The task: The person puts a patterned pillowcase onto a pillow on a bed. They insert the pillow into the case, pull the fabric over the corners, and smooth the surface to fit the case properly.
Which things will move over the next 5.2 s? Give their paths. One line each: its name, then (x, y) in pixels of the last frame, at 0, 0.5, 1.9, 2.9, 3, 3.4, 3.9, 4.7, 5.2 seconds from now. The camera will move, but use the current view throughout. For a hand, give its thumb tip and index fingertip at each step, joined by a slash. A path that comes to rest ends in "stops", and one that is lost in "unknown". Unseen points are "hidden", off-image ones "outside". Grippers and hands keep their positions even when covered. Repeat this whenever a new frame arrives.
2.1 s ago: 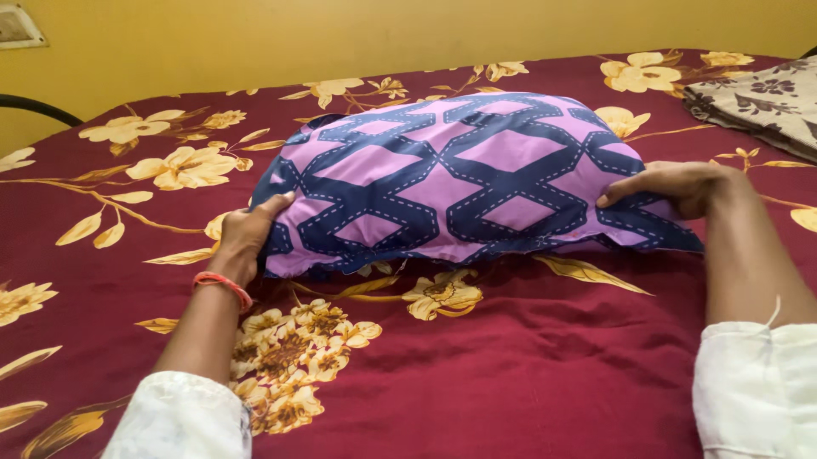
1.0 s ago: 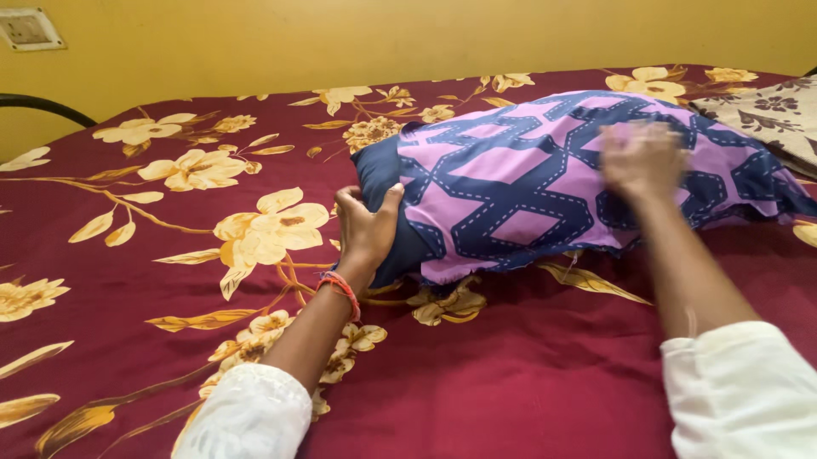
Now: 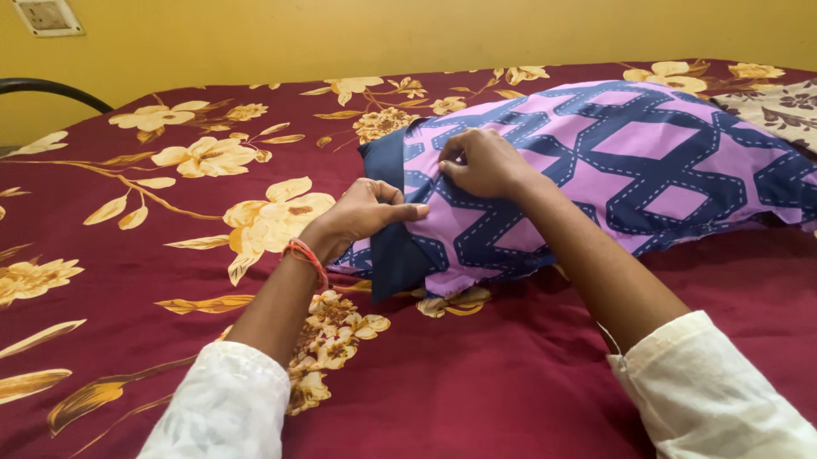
purple and navy patterned pillowcase: (587, 176) (584, 174) (584, 174) (586, 176) (581, 178) (568, 178) (569, 168) (548, 159) (560, 156)
dark navy pillow: (392, 223) (392, 212) (398, 232) (389, 232) (387, 230) (391, 217) (413, 197) (477, 206) (464, 215)
left hand: (426, 214)/(399, 223) (440, 247)/(420, 251) (420, 131)/(389, 144) (401, 154)/(383, 158) (399, 154)/(367, 149) (406, 153)/(354, 184) (424, 144)/(420, 160) (462, 156)/(394, 192) (379, 159)/(377, 167)
right hand: (444, 165)/(442, 160) (446, 163)/(446, 159) (447, 152)/(471, 125) (450, 154)/(466, 136) (484, 140)/(508, 119) (701, 137)/outside (637, 107)/(724, 160) (568, 118)/(609, 77) (465, 146)/(471, 142)

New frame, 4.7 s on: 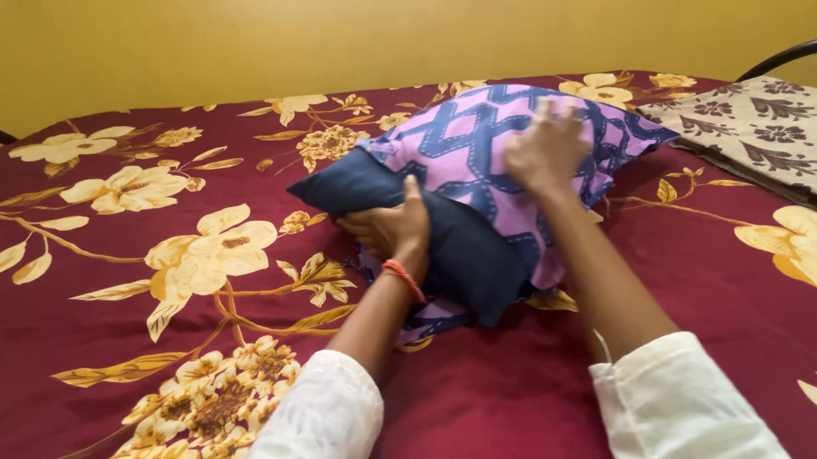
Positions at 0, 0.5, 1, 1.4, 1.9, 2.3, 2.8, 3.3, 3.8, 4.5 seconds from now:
purple and navy patterned pillowcase: (498, 179) (509, 175) (505, 173) (500, 179) (507, 179) (509, 183) (520, 186) (518, 188) (522, 191) (511, 193)
dark navy pillow: (428, 229) (414, 240) (419, 269) (408, 261) (410, 228) (424, 210) (441, 247) (439, 249) (441, 250) (466, 262)
left hand: (409, 177)/(338, 218) (318, 183)/(320, 190) (353, 195)/(323, 204) (357, 185)/(321, 188) (345, 225)/(331, 212) (385, 247)/(383, 246) (363, 228)/(355, 229) (354, 237)/(345, 193) (375, 218)/(340, 193) (358, 218)/(308, 192)
right hand: (515, 136)/(553, 94) (410, 168)/(417, 163) (358, 200)/(370, 200) (384, 203)/(385, 194) (388, 225)/(377, 167) (404, 175)/(402, 148) (416, 254)/(405, 196) (374, 216)/(391, 187) (381, 207)/(373, 184) (376, 162)/(378, 166)

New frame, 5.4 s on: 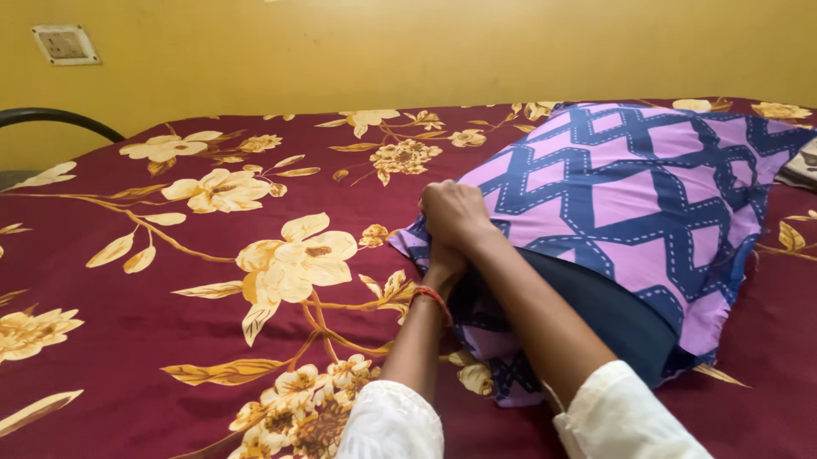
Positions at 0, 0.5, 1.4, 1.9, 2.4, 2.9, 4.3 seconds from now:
purple and navy patterned pillowcase: (613, 210) (613, 214) (612, 200) (611, 201) (616, 207) (612, 202) (518, 183)
dark navy pillow: (568, 296) (550, 289) (534, 282) (539, 278) (522, 269) (523, 256) (515, 233)
left hand: (485, 227)/(467, 214) (447, 215)/(403, 198) (394, 210)/(383, 208) (504, 278)/(491, 177) (497, 214)/(504, 174) (444, 240)/(445, 182) (458, 228)/(469, 207)
right hand: (431, 209)/(432, 212) (428, 226)/(429, 220) (491, 245)/(499, 208) (530, 203)/(536, 201) (512, 221)/(510, 223) (577, 304)/(585, 180) (608, 209)/(604, 194)

